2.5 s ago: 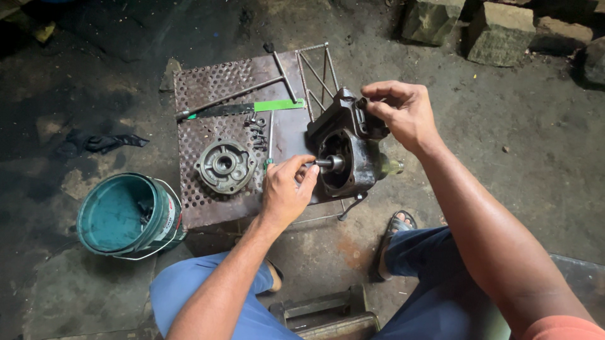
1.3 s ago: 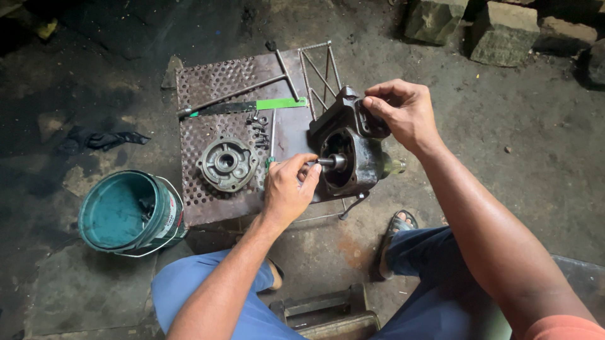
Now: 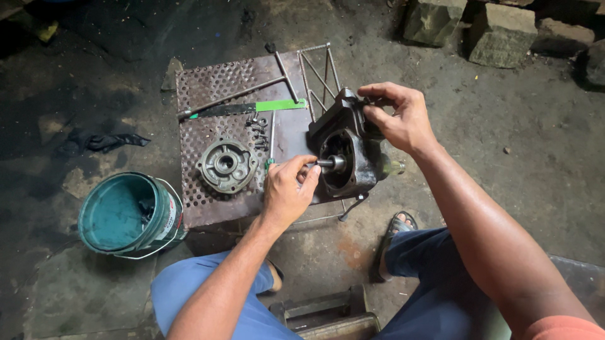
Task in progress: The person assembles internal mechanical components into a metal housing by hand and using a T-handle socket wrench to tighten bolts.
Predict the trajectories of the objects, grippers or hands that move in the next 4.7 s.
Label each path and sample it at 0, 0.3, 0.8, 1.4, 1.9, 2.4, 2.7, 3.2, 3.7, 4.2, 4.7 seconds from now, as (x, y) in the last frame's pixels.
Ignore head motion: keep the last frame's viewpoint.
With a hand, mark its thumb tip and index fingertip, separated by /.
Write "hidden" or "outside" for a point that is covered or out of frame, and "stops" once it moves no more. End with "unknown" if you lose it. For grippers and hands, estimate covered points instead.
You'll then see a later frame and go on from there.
small dark bolt: (364, 100) (363, 100) (362, 99) (350, 141) (328, 178) hidden hidden hidden hidden hidden hidden
left hand: (318, 169)/(314, 162) (319, 169)/(314, 163) (318, 169)/(315, 162) (321, 172)/(314, 158) (328, 183)/(321, 176) (265, 129)/(257, 132) (254, 125)/(251, 122) (243, 129)/(246, 124) (242, 129)/(242, 118) (245, 125)/(243, 114) (304, 147)/(300, 139)
right hand: (366, 108)/(362, 92) (365, 105)/(365, 92) (364, 105)/(364, 92) (358, 140)/(354, 131) (339, 177)/(333, 167) (367, 141)/(365, 130) (401, 109)/(404, 102) (399, 113)/(401, 107) (395, 116)/(395, 110) (388, 135)/(386, 125) (386, 134)/(385, 124)

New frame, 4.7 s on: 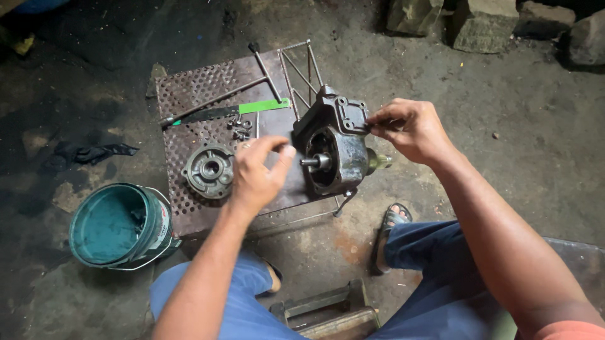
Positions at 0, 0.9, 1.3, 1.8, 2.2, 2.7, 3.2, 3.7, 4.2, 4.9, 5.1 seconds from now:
square metal cover plate: (353, 115) (353, 115) (353, 115) (353, 115) (353, 115) (353, 115) (353, 115) (354, 115) (346, 115) (259, 140) (202, 124)
small dark bolt: (367, 126) (373, 123) (375, 122) (374, 122) (373, 121) (374, 123) (373, 121) (372, 122) (366, 123) (307, 139) (297, 138)
left hand: (289, 151)/(285, 142) (350, 141)/(340, 96) (350, 138)/(341, 97) (349, 138)/(340, 96) (349, 137)/(340, 95) (350, 139)/(340, 96) (350, 138)/(340, 95) (351, 139)/(342, 97) (350, 136)/(331, 90) (272, 154)/(248, 117) (204, 128)/(191, 103)
right hand: (371, 131)/(370, 120) (373, 133)/(370, 119) (370, 131)/(370, 118) (370, 129)/(367, 116) (368, 131)/(370, 117) (372, 129)/(369, 117) (370, 131)/(370, 116) (370, 131)/(368, 117) (367, 128)/(365, 116) (314, 142)/(312, 129) (309, 140)/(306, 130)

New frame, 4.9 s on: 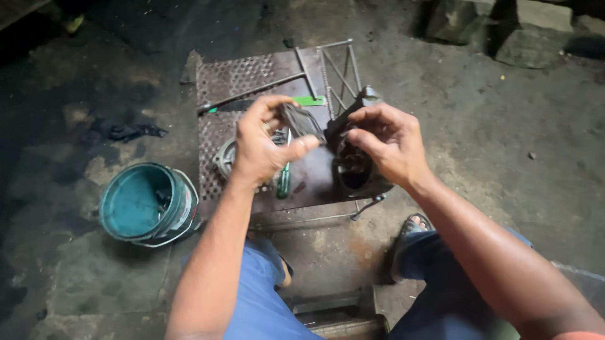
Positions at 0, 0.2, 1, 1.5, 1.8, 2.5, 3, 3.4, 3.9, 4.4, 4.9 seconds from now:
square metal cover plate: (302, 124) (251, 103) (243, 116) (232, 105) (247, 115) stops
small dark bolt: (349, 127) (341, 125) (343, 137) (356, 129) (368, 123) (361, 130) hidden hidden hidden hidden hidden
left hand: (311, 140)/(291, 102) (250, 107)/(238, 83) (244, 102)/(215, 103) (248, 97)/(231, 102) (245, 102)/(234, 107) (313, 128)/(313, 114) (287, 116)/(281, 112) (282, 126)/(284, 118) (287, 125)/(286, 119) (287, 130)/(285, 125) (313, 137)/(311, 133)
right hand: (351, 133)/(350, 120) (348, 130)/(345, 121) (346, 142)/(348, 133) (358, 135)/(360, 126) (370, 128)/(373, 120) (366, 138)/(371, 123) (358, 148)/(366, 129) (404, 112)/(410, 103) (436, 100)/(442, 93) (433, 114)/(437, 107) (401, 111)/(403, 102)

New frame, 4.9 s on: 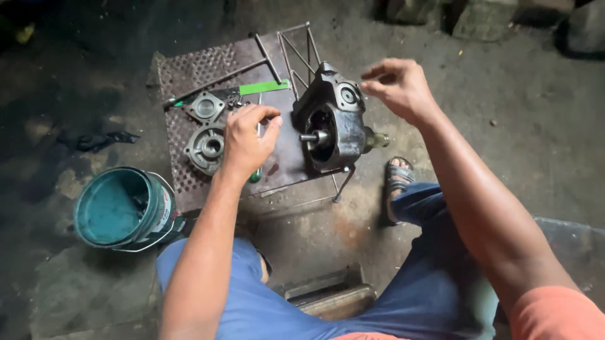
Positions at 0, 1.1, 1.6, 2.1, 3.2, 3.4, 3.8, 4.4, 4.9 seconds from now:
dark cast metal gearbox housing: (335, 120) (342, 128) (344, 128) (343, 128) (303, 132) (302, 132) (302, 131) (302, 133) (316, 142)
steel gear shaft: (318, 138) (323, 145) (323, 145) (321, 144) (277, 159) (276, 158) (275, 159) (275, 159) (288, 168)
left hand: (279, 123)/(277, 118) (283, 118)/(290, 120) (328, 104)/(310, 82) (338, 92)/(328, 87) (274, 102)/(273, 94) (273, 102)/(272, 93) (270, 100)/(270, 92) (273, 105)/(271, 96) (289, 113)/(280, 104)
right hand: (364, 89)/(364, 81) (383, 164)/(367, 133) (375, 158)/(370, 146) (373, 161)/(377, 150) (356, 148)/(346, 137) (355, 148)/(346, 137) (355, 146)/(346, 135) (354, 148)/(344, 137) (360, 157)/(347, 139)

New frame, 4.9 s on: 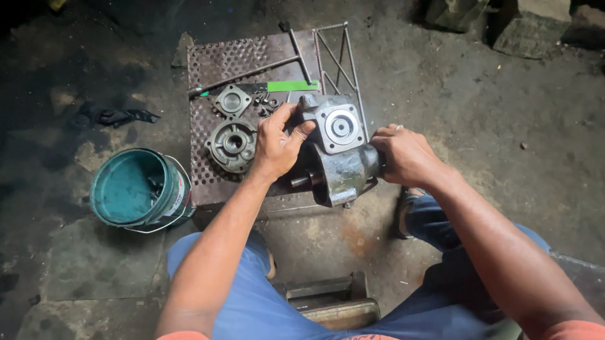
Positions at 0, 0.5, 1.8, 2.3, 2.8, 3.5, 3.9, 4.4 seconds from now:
dark cast metal gearbox housing: (338, 153) (351, 152) (346, 150) (354, 148) (346, 118) (315, 116) (312, 124) (316, 128)
steel gear shaft: (308, 179) (327, 176) (337, 175) (348, 170) (338, 134) (311, 127) stops
left hand: (315, 122)/(306, 110) (339, 128)/(323, 112) (323, 179)/(348, 184) (344, 187)/(358, 189) (336, 185)/(307, 176) (285, 145)/(271, 138) (289, 135)/(290, 113) (283, 126)/(282, 114)
right hand: (381, 172)/(371, 150) (349, 185)/(368, 117) (339, 146)/(358, 92) (356, 139)/(373, 93) (370, 100)/(367, 75) (333, 97)/(323, 77) (332, 106)/(322, 87) (334, 110)/(329, 91)

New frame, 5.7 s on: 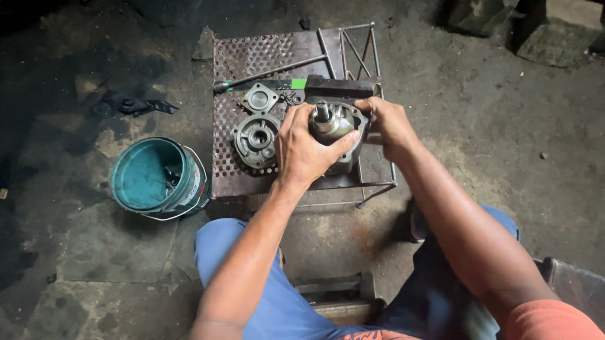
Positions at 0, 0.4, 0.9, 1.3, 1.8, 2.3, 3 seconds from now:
dark cast metal gearbox housing: (342, 127) (345, 129) (340, 135) (337, 138) (332, 136) (331, 137) (335, 140)
steel gear shaft: (327, 122) (330, 120) (322, 113) (330, 116) (327, 109) (335, 104) (331, 109)
left hand: (355, 134)/(318, 110) (356, 134)/(320, 110) (352, 128)/(312, 103) (341, 138)/(315, 104) (337, 155)/(301, 106) (347, 151)/(311, 116) (352, 152)/(323, 122)
right hand: (364, 101)/(356, 106) (367, 99)/(371, 88) (331, 134)/(345, 83) (322, 142)/(333, 93) (312, 137)/(317, 97) (310, 115)/(318, 91) (318, 69)/(312, 73)

